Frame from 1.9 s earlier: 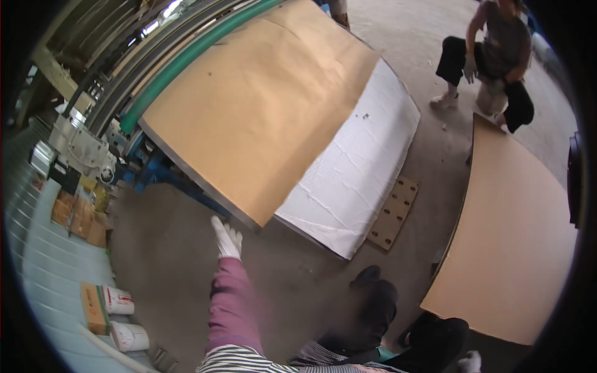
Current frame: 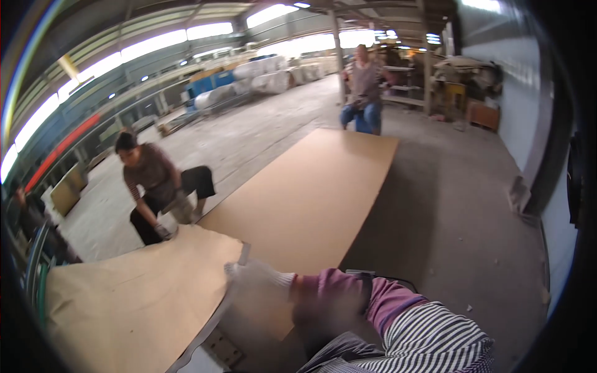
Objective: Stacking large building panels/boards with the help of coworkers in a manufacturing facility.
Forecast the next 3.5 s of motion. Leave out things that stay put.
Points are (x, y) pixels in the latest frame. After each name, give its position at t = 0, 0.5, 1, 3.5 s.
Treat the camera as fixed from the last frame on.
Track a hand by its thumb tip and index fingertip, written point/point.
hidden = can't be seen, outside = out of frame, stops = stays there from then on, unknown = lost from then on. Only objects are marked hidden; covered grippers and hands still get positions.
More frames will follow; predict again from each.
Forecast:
large tan sheet with gray edge: (131, 298) (165, 290) (155, 294) (167, 298)
left hand: outside/(154, 372) (158, 369)/(164, 363) (195, 355)/(200, 353) outside
right hand: (232, 268)/(237, 280) (303, 242)/(299, 245) (332, 206)/(324, 211) (312, 242)/(307, 241)

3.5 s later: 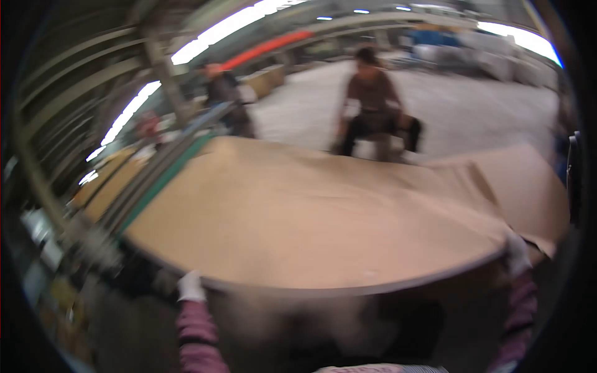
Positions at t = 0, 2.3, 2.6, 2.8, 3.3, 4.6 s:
large tan sheet with gray edge: (326, 219) (444, 220) (452, 223) (436, 231) (434, 225) (450, 244)
large tan sheet with gray edge: hidden (372, 171) (372, 171) (372, 171) (372, 171) (224, 228)
left hand: (181, 273)/(184, 274) (316, 292)/(322, 298) (352, 303)/(356, 299) (335, 318)/(335, 313) (360, 335)/(362, 330) (250, 266)/(257, 270)
right hand: (500, 236)/(495, 232) (469, 256)/(472, 255) (528, 264)/(528, 269) (496, 284)/(490, 285) (462, 287)/(459, 287) (319, 284)/(308, 292)

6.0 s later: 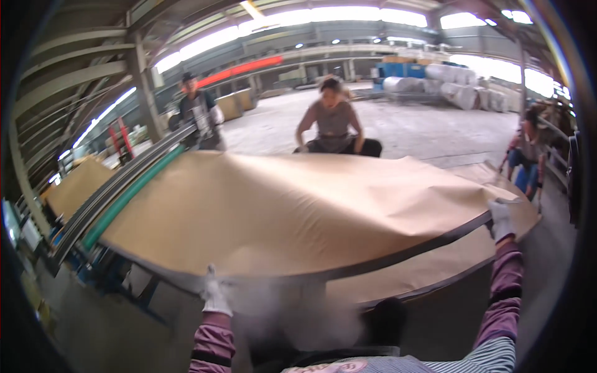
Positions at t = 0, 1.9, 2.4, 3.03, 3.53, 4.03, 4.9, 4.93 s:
large tan sheet with gray edge: (289, 210) (331, 221) (404, 232) (389, 236) (395, 242) (380, 229) (390, 244) (390, 244)
large tan sheet with gray edge: hidden (156, 198) (156, 198) (156, 198) (156, 198) (193, 244) (206, 184) (204, 186)
left hand: (210, 265)/(227, 265) (212, 305)/(215, 304) (234, 298)/(234, 296) (309, 305)/(311, 306) (317, 313)/(318, 315) (212, 309)/(210, 314) (159, 235)/(180, 246) (153, 234)/(175, 244)
right hand: (492, 203)/(490, 205) (456, 148)/(454, 147) (506, 276)/(505, 276) (426, 297)/(419, 299) (432, 294)/(431, 296) (373, 290)/(375, 291) (324, 165)/(320, 178) (326, 163)/(322, 176)

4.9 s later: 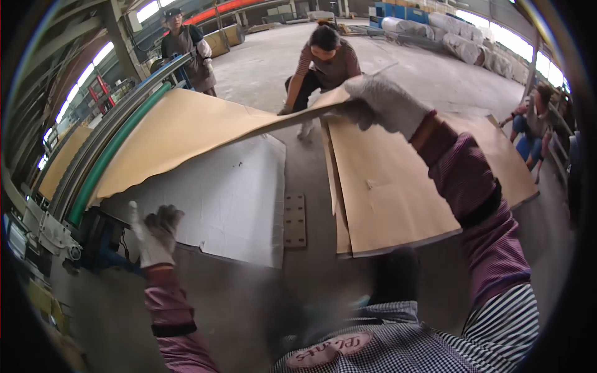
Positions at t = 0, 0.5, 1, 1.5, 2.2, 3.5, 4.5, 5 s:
large tan sheet with gray edge: (187, 131) (198, 111) (248, 142) (306, 137) (352, 166) (392, 166) (400, 185) (397, 177)
left hand: (134, 201)/(162, 207) (99, 186)/(119, 186) (171, 225)/(185, 228) (191, 218)/(200, 216) (287, 214)/(299, 211) (226, 237)/(229, 240) (338, 259)/(336, 261) (176, 263)/(178, 269)
right hand: (351, 88)/(347, 104) (446, 76)/(444, 92) (501, 125)/(498, 132) (515, 137)/(512, 143) (445, 214)/(436, 210) (510, 185)/(509, 190) (435, 242)/(433, 245) (435, 231)/(434, 234)

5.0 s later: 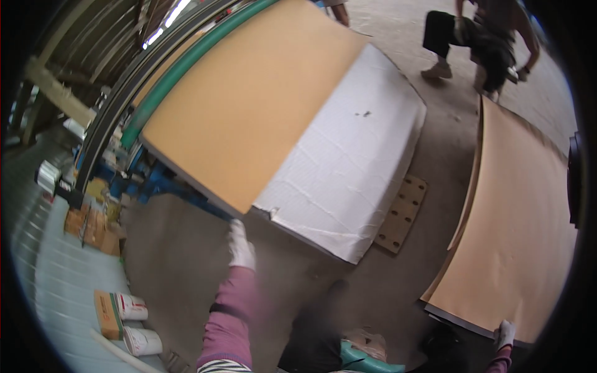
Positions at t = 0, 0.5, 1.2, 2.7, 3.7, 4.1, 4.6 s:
large tan sheet with gray edge: (518, 224) (549, 237) stops
large tan sheet with gray edge: (243, 107) (252, 113) (227, 60) (474, 188) (525, 170) (512, 175) (535, 177)
left hand: (238, 223)/(240, 224) (264, 205)/(272, 208) (190, 168)/(279, 210) (419, 370)/(440, 348) (219, 172)/(232, 161) (237, 169)/(249, 168) (266, 166)/(273, 167)
right hand: (503, 323)/(501, 325) (397, 276)/(395, 275) (484, 84)/(452, 134) unknown

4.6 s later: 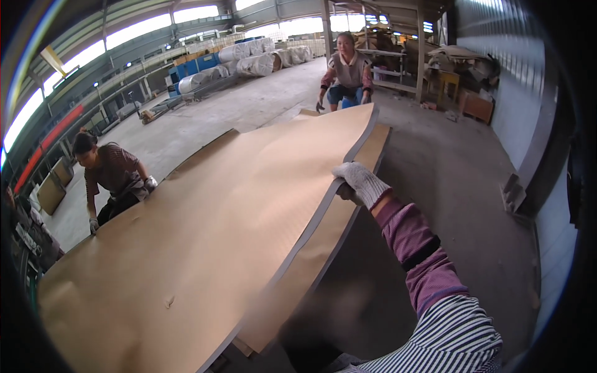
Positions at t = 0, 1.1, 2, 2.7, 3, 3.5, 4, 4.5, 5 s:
large tan sheet with gray edge: (215, 233) (233, 241) (268, 242) (244, 237) (259, 211) stops
large tan sheet with gray edge: hidden hidden (72, 341) outside (91, 372) hidden (71, 334) (97, 327) (120, 321)
left hand: outside (273, 295)/(280, 294) (268, 353)/(271, 355) outside outside outside unknown
right hand: (333, 169)/(336, 183) (290, 264)/(292, 267) (317, 286)/(319, 285) (313, 278)/(317, 280) (213, 357)/(218, 358) (104, 369)/outside (136, 370)/(132, 365) (155, 368)/(159, 368) (196, 327)/(206, 343)

